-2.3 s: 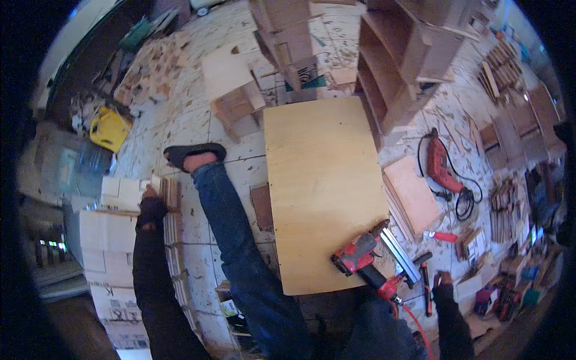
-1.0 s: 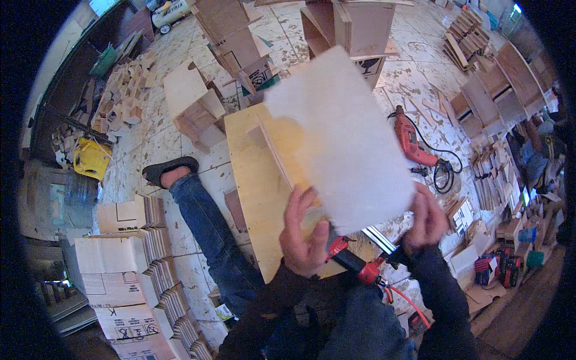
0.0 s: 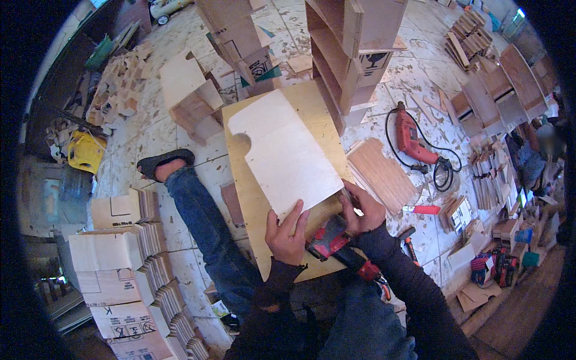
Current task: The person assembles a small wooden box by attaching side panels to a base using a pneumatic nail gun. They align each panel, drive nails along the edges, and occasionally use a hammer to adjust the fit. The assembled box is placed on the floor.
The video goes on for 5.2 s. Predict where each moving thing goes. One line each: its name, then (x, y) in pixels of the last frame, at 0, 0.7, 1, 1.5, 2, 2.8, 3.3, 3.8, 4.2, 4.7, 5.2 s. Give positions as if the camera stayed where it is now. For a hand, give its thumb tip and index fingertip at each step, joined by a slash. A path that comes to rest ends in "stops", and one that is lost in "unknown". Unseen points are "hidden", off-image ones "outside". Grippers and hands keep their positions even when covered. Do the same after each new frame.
printed plywood box base with end wall: hidden (339, 185) (339, 185) (335, 187) (335, 188) (333, 189) (314, 192) (296, 195) (263, 204) (293, 224) (318, 212)
pale notched plywood side panel: (284, 151) (278, 150) (285, 150) (286, 147) (288, 146) (291, 142) (287, 143) (270, 138) (251, 143) (263, 158) (273, 151)
red pneumatic nail gun: (335, 240) (342, 234) (361, 242) (374, 175) (367, 174) (368, 197) (343, 192) (378, 230) (353, 237) (347, 237) (358, 243)
left hand: (305, 216)/(298, 203) (309, 209)/(304, 196) (310, 207)/(306, 195) (313, 205)/(307, 192) (314, 204)/(307, 191) (312, 203)/(305, 189) (310, 202)/(304, 189) (289, 202)/(266, 186) (288, 206)/(244, 195) (323, 224)/(272, 209) (313, 211)/(305, 178)
right hand: (344, 199)/(347, 183) (346, 267)/(354, 232) (374, 259)/(375, 235) (380, 211)/(385, 210) (377, 212)/(382, 206) (368, 233)/(377, 225) (352, 232)/(361, 231) (376, 258)/(380, 237) (362, 259)/(367, 228) (355, 257)/(368, 224) (361, 264)/(376, 234)

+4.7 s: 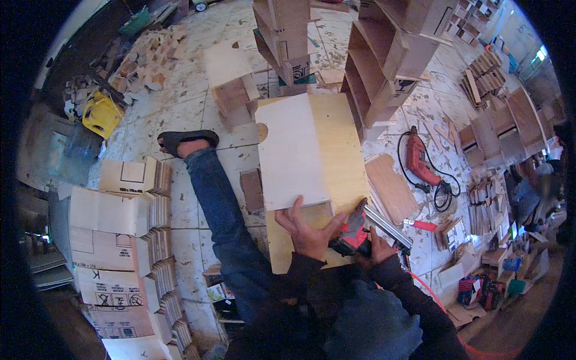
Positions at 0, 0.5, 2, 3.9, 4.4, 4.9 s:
printed plywood box base with end wall: (315, 211) (338, 205) (321, 206) (303, 163) (290, 161) (301, 146)
pale notched plywood side panel: (292, 151) (303, 148) (292, 143) (293, 187) (282, 186) (262, 160)
red pneumatic nail gun: (355, 236) (367, 241) (408, 209) (351, 244) stops
left hand: (341, 216)/(299, 195) (333, 204)/(332, 173) (345, 192)/(337, 178) (282, 190)/(267, 193) (250, 174)/(245, 174) (288, 193)/(272, 180)
right hand: (359, 256)/(374, 227) (365, 262)/(381, 237) (396, 246)/(400, 241) (358, 269)/(364, 240) (364, 258)/(369, 244) (406, 262)/(411, 259)

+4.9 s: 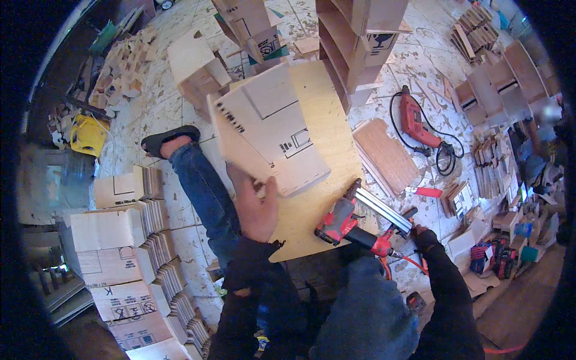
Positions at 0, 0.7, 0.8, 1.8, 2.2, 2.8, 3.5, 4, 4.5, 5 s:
printed plywood box base with end wall: (275, 126) (273, 119) (271, 120) (271, 119) (278, 116) (269, 118) (271, 108) (281, 103) (297, 141) (320, 199)
pale notched plywood side panel: (236, 148) (236, 147) (235, 145) (241, 149) (254, 147) (250, 153) (236, 93) (251, 105) (308, 94) (273, 141)
hammer with orange and black handle: (418, 239) (350, 197) (340, 203) (342, 197) (338, 179) (324, 189) (416, 182) (424, 216) (418, 228) (408, 248)
left hand: (268, 179)/(251, 166) (273, 177)/(263, 167) (273, 179)/(266, 177) (282, 175)/(284, 186) (278, 167)/(279, 168) (277, 171)/(278, 172) (247, 108)/(214, 78) (265, 113)/(247, 120) (305, 100)/(286, 99) (270, 142)/(257, 142)
right hand: (413, 232)/(418, 228) (342, 201)/(333, 186) (332, 204)/(323, 188) (331, 203)/(325, 182) (327, 182)/(324, 165) (311, 186)/(308, 172) (418, 195)/(422, 172) (426, 212)/(431, 204) (368, 117)/(368, 99) (329, 185)/(318, 173)

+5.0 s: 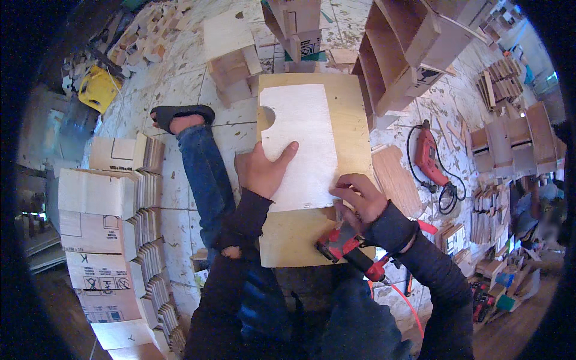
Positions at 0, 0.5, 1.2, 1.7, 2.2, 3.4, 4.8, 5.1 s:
pale notched plywood side panel: (300, 146) (301, 145) (302, 143) (304, 143) (326, 136) (328, 129) (319, 129) (317, 129)
small plywood end panel: (455, 238) (455, 238) (455, 238) (455, 238) (455, 238) (331, 225) hidden hidden
left hand: (294, 145)/(278, 142) (301, 146)/(275, 147) (302, 145)/(277, 150) (322, 148)/(271, 133) (278, 153)/(319, 146) (325, 225)/(326, 204) (308, 198)/(307, 187) (308, 197)/(309, 186)
right hand: (344, 203)/(338, 189) (348, 199)/(347, 194) (319, 206)/(315, 201) (405, 186)/(407, 178) (399, 216)/(403, 218) (371, 226)/(371, 212) (351, 186)/(348, 174) (353, 253)/(370, 233)

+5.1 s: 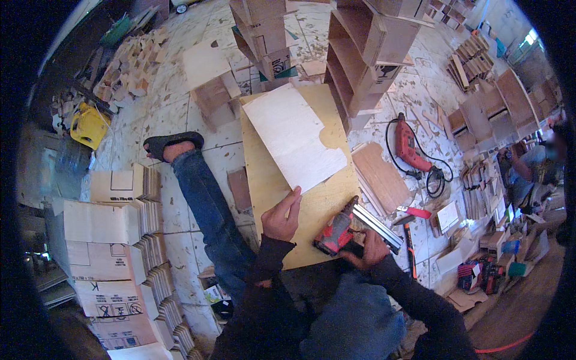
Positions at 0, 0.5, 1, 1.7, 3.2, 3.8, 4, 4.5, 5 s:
printed plywood box base with end wall: hidden hidden hidden hidden (285, 195) (302, 207) (307, 210) (320, 219) (326, 222)
pale notched plywood side panel: (295, 137) (294, 138) (291, 138) (293, 136) (309, 173) (338, 177) (350, 157) (338, 165) (328, 161)
red pneumatic nail gun: (340, 234) (373, 210) (354, 170) (337, 179) (310, 195) (436, 202) (461, 211) (340, 205) (293, 209)
left hand: (298, 200)/(297, 189) (303, 199)/(301, 189) (304, 200)/(303, 189) (310, 198)/(302, 177) (283, 201)/(287, 149) (357, 206)/(347, 194) (347, 185)/(344, 173) (306, 167)/(308, 166) (310, 164)/(312, 166)
right hand: (350, 248)/(362, 226) (371, 239)/(375, 224) (359, 211)/(366, 208) (346, 222)/(355, 216) (353, 220)/(342, 204) (435, 244)/(439, 222) (454, 251)/(459, 231) (376, 245)/(368, 220) (343, 239)/(345, 228)

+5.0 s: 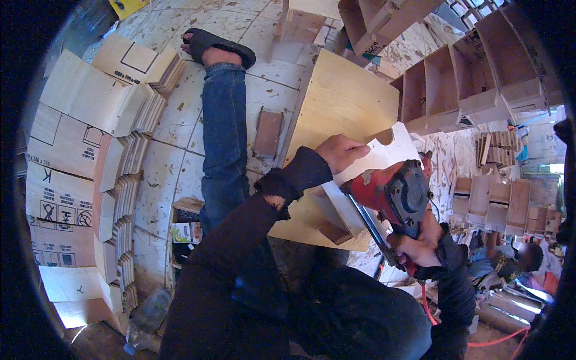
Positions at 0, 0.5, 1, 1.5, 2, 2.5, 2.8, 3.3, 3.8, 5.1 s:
printed plywood box base with end wall: (340, 209) (343, 202) (343, 142) (357, 139) (369, 138) (369, 137) (333, 170) (342, 178) (332, 180) (319, 182)
pale notched plywood side panel: (378, 157) (381, 158) (329, 107) (339, 128) (353, 131) (352, 134) (347, 133) hidden hidden hidden
red pneumatic nail gun: (394, 195) (409, 209) (377, 231) (369, 216) stops
small plywood end panel: hidden hidden (377, 102) (354, 77) (377, 82) (376, 82) (369, 79) hidden hidden hidden
brown notched plywood side panel: hidden hidden (396, 194) (396, 194) (379, 190) (420, 179) (402, 124) (364, 124) (354, 122) (330, 127)
left hand: (368, 152)/(362, 153) (361, 150)/(354, 149) (322, 123)/(311, 111) (309, 138)/(304, 125) (322, 187)/(324, 165) (324, 185)/(325, 169) (328, 184)/(327, 166) (321, 173)/(313, 162) (309, 182)/(306, 173) (328, 144)/(324, 132)
right hand: (391, 238)/(390, 228) (399, 249)/(403, 225) (358, 256)/(379, 231) (342, 239)/(359, 220) (373, 223)/(395, 218) (428, 223)/(436, 214) (420, 190)/(409, 189) (381, 168)/(378, 167) (358, 186)/(367, 173) (379, 196)/(387, 186)

